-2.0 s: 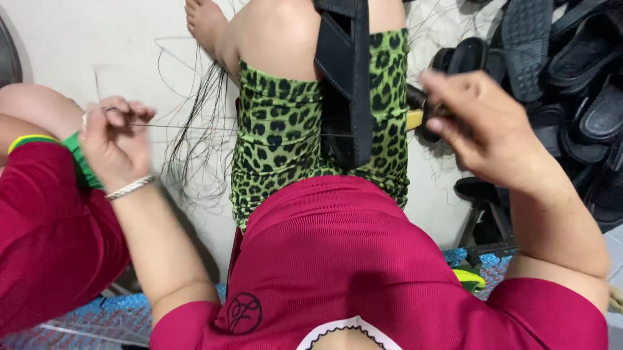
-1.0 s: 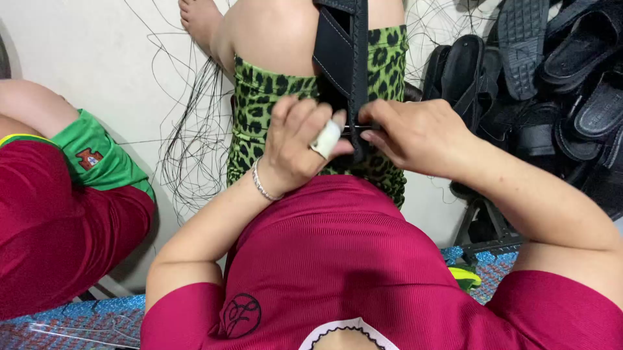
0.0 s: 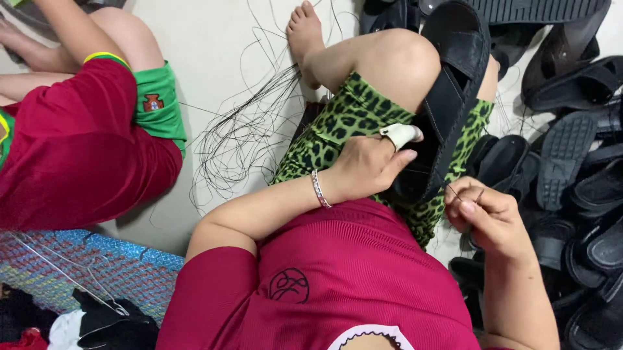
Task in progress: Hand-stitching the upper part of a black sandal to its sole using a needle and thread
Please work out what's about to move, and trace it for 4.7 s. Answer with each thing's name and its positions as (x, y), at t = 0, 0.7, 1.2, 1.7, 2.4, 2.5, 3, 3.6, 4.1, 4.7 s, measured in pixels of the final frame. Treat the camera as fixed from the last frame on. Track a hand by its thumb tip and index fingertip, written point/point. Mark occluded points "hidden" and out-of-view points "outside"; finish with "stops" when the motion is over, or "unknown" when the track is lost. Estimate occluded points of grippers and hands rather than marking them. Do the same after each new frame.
black cross-strap sandal: (443, 102) (441, 120) (441, 120) (451, 126) (441, 127) (438, 128) (444, 127) (451, 128) stops
wooden-handled stitching awl: (469, 206) hidden hidden (517, 219) (460, 184) (461, 185) (433, 180) (438, 178) (437, 177) hidden
black stitching thread: (454, 192) (376, 168) (384, 137) (396, 155) (411, 175) (411, 178) (413, 176) (415, 175) (413, 167) (418, 177)
left hand: (409, 157)/(414, 142) (336, 181)/(312, 185) (269, 22)/(308, 30) (403, 179)/(409, 169) (418, 194)/(427, 131) (424, 193)/(432, 135) (418, 187)/(422, 159) (411, 189)/(385, 188) (405, 173)/(415, 165) (417, 159)/(420, 152)

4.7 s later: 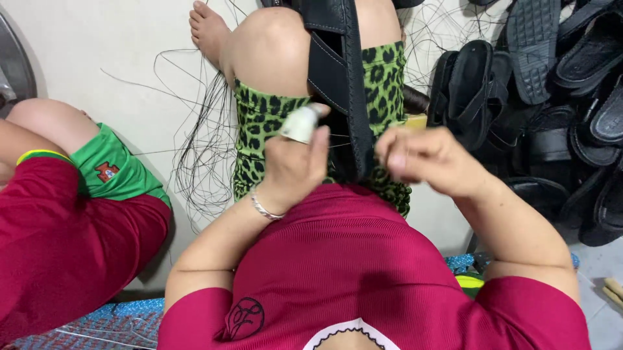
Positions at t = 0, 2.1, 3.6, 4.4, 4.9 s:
black cross-strap sandal: (339, 83) (339, 83) (339, 116) stops
wooden-handled stitching awl: hidden (472, 107) (383, 172) (359, 172) (410, 175)
black stitching thread: (341, 142) (232, 136) (342, 176) stops
left hand: (327, 127)/(330, 117) (96, 129)/(102, 139) (356, 203)/(338, 132) (337, 192)/(324, 191) (328, 173)/(329, 153)
right hand: (392, 158)/(392, 172) (429, 86)/(432, 72) (390, 187)/(365, 171) (362, 176)/(361, 156) (423, 178)/(404, 162)

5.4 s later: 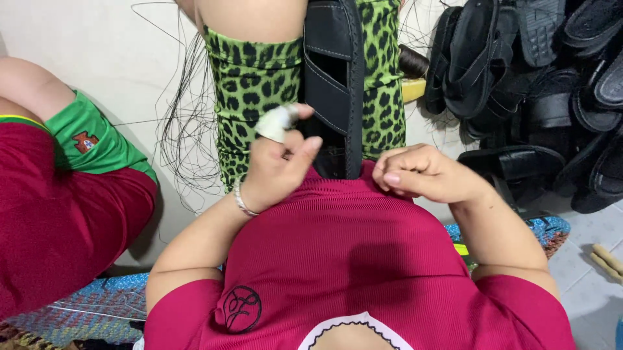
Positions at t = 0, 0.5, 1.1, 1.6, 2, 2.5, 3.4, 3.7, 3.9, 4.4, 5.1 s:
wooden-handled stitching awl: hidden hidden hidden (464, 98) (385, 137) (378, 135) hidden hidden hidden hidden hidden
black stitching thread: (336, 151) (316, 144) (252, 112) (296, 131) (320, 141) (326, 140) (340, 140) (340, 143) (338, 148) (317, 142) (317, 142)
left hand: (312, 142)/(304, 127) (261, 162)/(250, 169) (50, 24)/(99, 17) (261, 151)/(269, 138) (219, 96)/(179, 53) (361, 154)/(350, 84) (326, 137)/(326, 112) (321, 138)/(321, 111) (306, 139)/(310, 122) (256, 174)/(247, 177) (179, 70)/(197, 36)

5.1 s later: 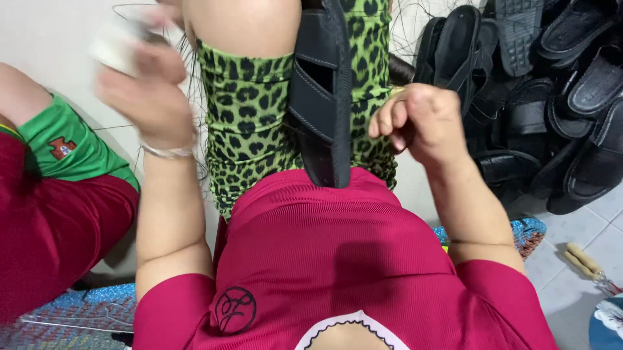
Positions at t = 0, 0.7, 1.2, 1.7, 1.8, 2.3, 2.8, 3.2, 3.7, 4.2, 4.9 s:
black cross-strap sandal: (322, 86) (322, 86) (338, 81) (332, 82) stops
wooden-handled stitching awl: hidden (376, 143) (357, 139) (351, 140) (352, 141) (356, 143) (372, 144) (386, 145) (346, 142) (435, 144) (437, 126)
black stitching thread: (312, 144) (313, 144) (318, 143) (323, 142) (324, 142) (323, 140) (328, 150) (324, 146) (321, 142) (371, 147) (332, 157)
left hand: (177, 68)/(194, 35) (270, 120)/(219, 60) (354, 154)/(343, 89) (321, 183)/(328, 167) (316, 152)/(320, 141) (314, 146)/(314, 130) (288, 140)/(284, 120) (338, 165)/(312, 175) (300, 145)/(306, 139) (318, 144)/(313, 133) (294, 162)/(309, 138)
right hand: (410, 99)/(399, 129) (383, 157)/(354, 139) (364, 147)/(369, 129) (360, 144)/(358, 123) (359, 145)/(357, 125) (357, 148)/(355, 130) (419, 150)/(401, 128) (382, 153)/(363, 144) (357, 147)/(357, 133) (421, 157)/(407, 138) (415, 108)/(417, 108)

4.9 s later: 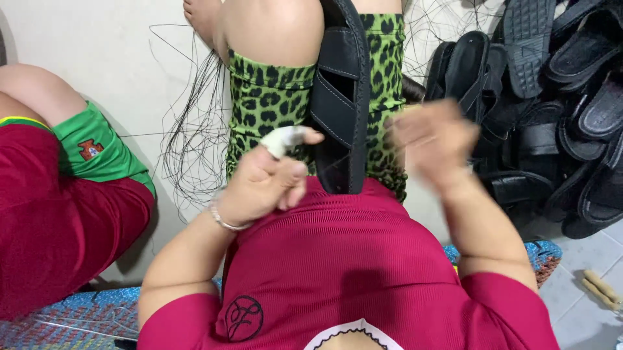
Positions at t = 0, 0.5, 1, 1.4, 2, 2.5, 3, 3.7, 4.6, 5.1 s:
wooden-handled stitching awl: (439, 135) (441, 123) (418, 133) (399, 140) (398, 140) (371, 138) (395, 147) (405, 178) (364, 141) (387, 157)
black stitching thread: (336, 162) (227, 117) (274, 136) (316, 138) hidden hidden (310, 150) (320, 144) (337, 149) (381, 157)
left hand: (299, 166)/(314, 144) (164, 119)/(205, 116) (91, 51)/(128, 63) (309, 147)/(235, 76) (369, 170)/(353, 94) (369, 164)/(368, 93) (251, 147)/(235, 167) (164, 97)/(169, 102) (328, 146)/(323, 128) (341, 160)/(340, 138)
right hand: (418, 117)/(420, 117) (424, 132)/(425, 97) (417, 106)/(411, 131) (399, 153)/(378, 129) (406, 152)/(375, 133) (385, 146)/(370, 132) (419, 121)/(391, 117) (498, 218)/(491, 202) (368, 150)/(372, 133) (441, 172)/(422, 133)

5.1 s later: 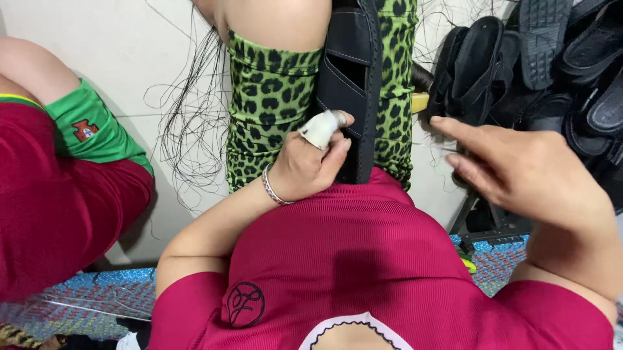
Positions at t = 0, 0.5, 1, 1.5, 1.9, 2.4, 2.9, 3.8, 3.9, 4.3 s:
black cross-strap sandal: (349, 81) (349, 81) (349, 81) (349, 81) (349, 81) (349, 81) (349, 81) (358, 100) (373, 138) (376, 36)
wooden-handled stitching awl: (396, 142) (420, 160) (356, 171) hidden hidden hidden hidden (430, 132) (455, 141) (398, 112)
black stitching thread: (389, 141) (399, 156) (332, 160) (324, 151) (248, 130) (275, 122) (268, 129) hidden hidden hidden
left hand: (347, 144)/(347, 121) (360, 151)/(351, 144) (305, 167)/(320, 141) (271, 176)/(263, 185) (190, 109)/(240, 123) (42, 64)/(87, 65) (68, 54)/(106, 59) (248, 50)/(231, 15) (289, 75)/(268, 26) (343, 111)/(323, 84)
right hand: (452, 158)/(433, 116) (402, 164)/(411, 187) (356, 148)/(349, 140) unknown

